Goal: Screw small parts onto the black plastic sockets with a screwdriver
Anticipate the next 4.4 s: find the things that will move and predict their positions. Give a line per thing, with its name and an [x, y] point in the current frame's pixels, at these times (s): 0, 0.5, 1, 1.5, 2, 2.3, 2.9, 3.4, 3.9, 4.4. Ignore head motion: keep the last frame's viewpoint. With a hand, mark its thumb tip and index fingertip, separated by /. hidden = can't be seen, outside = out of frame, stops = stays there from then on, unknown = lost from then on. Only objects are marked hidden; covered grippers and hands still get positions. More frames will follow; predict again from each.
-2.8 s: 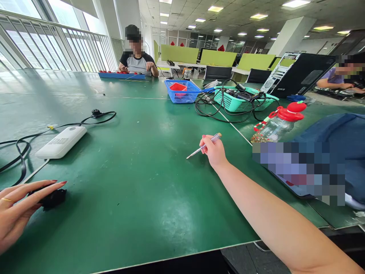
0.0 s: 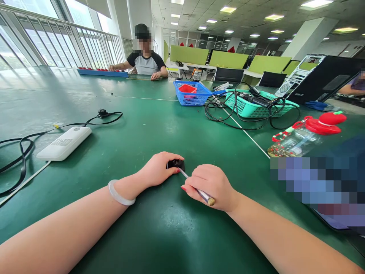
silver screwdriver: [196, 186] [197, 183] [208, 159] [204, 166] [205, 164] [199, 177] [197, 180] [203, 168] [224, 154] [216, 154]
black rectangular plastic frame: [177, 164] [176, 163] [178, 166] [178, 166] [177, 167] [177, 166] [178, 166] [179, 166] [169, 156] hidden
small black insert with metal terminals: [177, 162] [179, 158] [196, 156] [196, 156] [196, 156] [196, 156] [196, 156] [196, 156] [197, 157] [191, 159]
left hand: [179, 169]/[184, 161] [179, 169]/[184, 155] [178, 170]/[184, 153] [179, 171]/[184, 159] [179, 172]/[184, 158] [179, 172]/[184, 158] [180, 174]/[185, 158] [179, 172]/[184, 157] [168, 157]/[176, 153] [182, 167]/[183, 156]
right hand: [184, 184]/[191, 190] [186, 181]/[191, 186] [202, 156]/[199, 161] [195, 161]/[196, 172] [199, 155]/[198, 169] [192, 172]/[194, 183] [190, 180]/[190, 188] [196, 165]/[195, 174] [222, 143]/[217, 158] [214, 145]/[211, 158]

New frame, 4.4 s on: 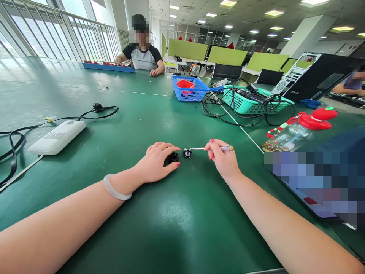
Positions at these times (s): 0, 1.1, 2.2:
silver screwdriver: [212, 148] [206, 161] [213, 149]
small black insert with metal terminals: [187, 153] [181, 166] [183, 166]
left hand: [178, 161]/[180, 151] [168, 156]/[178, 151] [189, 172]/[184, 163]
right hand: [210, 139]/[207, 153] [200, 152]/[198, 167] [215, 137]/[211, 152]

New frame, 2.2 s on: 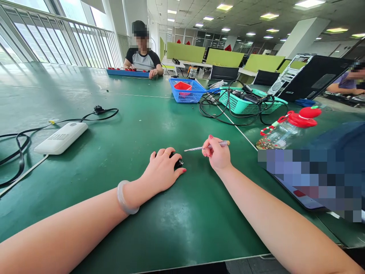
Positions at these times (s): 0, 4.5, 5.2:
silver screwdriver: [207, 147] [191, 148] [184, 179]
small black insert with metal terminals: [180, 163] hidden [169, 158]
right hand: [209, 135]/[205, 149] [189, 151]/[185, 151] [176, 178]/[179, 182]

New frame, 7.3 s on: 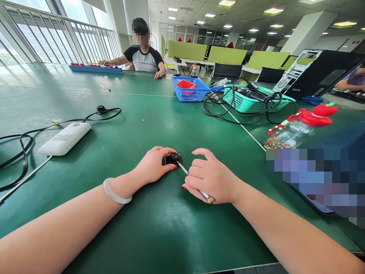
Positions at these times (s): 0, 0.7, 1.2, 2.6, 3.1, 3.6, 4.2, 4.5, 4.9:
silver screwdriver: [194, 182] [192, 184] [193, 180] [204, 164] [200, 170] [203, 169] [210, 158] [224, 145] [213, 149]
black rectangular plastic frame: [173, 160] [174, 161] [173, 160] [178, 164] [177, 164] [177, 163] [175, 155] [168, 154] hidden
small black insert with metal terminals: [176, 158] [175, 159] [176, 156] [197, 150] [197, 150] [197, 150] [197, 150] [198, 151] [188, 153]
left hand: [175, 166]/[177, 155] [175, 165]/[177, 155] [176, 166]/[177, 155] [177, 173]/[180, 156] [178, 172]/[180, 156] [178, 171]/[181, 157] [175, 159]/[179, 148] [165, 156]/[173, 149] [174, 162]/[177, 152]
right hand: [185, 182]/[194, 186] [183, 185]/[192, 188] [184, 179]/[191, 183] [195, 152]/[196, 169] [192, 163]/[199, 177] [194, 164]/[195, 177] [208, 149]/[203, 162] [224, 131]/[218, 147] [209, 138]/[204, 152]

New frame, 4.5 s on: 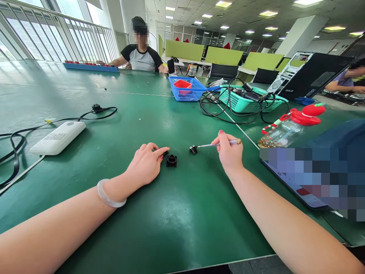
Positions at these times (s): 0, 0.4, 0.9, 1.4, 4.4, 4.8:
silver screwdriver: [218, 144] [208, 147] [200, 151] [207, 142] [204, 142] [204, 143]
black plastic socket: [172, 161] [171, 160] [165, 158] [175, 165] [22, 190] [45, 179]
small black insert with metal terminals: [193, 150] [184, 152] [178, 158] [180, 165] hidden hidden
left hand: [161, 155]/[169, 148] [170, 160]/[173, 151] [167, 160]/[173, 151] [180, 168]/[185, 164] unknown
right hand: [219, 129]/[213, 146] [204, 137]/[200, 150] [200, 140]/[195, 153] [210, 130]/[204, 143] [207, 130]/[202, 142] [207, 131]/[201, 142]

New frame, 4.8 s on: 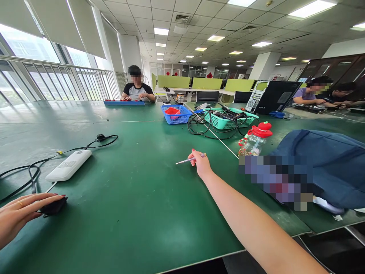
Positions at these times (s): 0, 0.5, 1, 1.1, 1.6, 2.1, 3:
silver screwdriver: [191, 159] [190, 159] [190, 157] [186, 156] [177, 183] [174, 188] [172, 191]
black plastic socket: [68, 197] [85, 187] [100, 178] [130, 172] [161, 173] stops
black rectangular plastic frame: hidden hidden [101, 177] [131, 171] [162, 172] stops
right hand: [192, 149]/[189, 158] [191, 149]/[189, 159] [188, 151]/[186, 158] [182, 157]/[181, 158] [172, 183]/[172, 186] [167, 188]/[171, 191] [166, 190]/[173, 192]

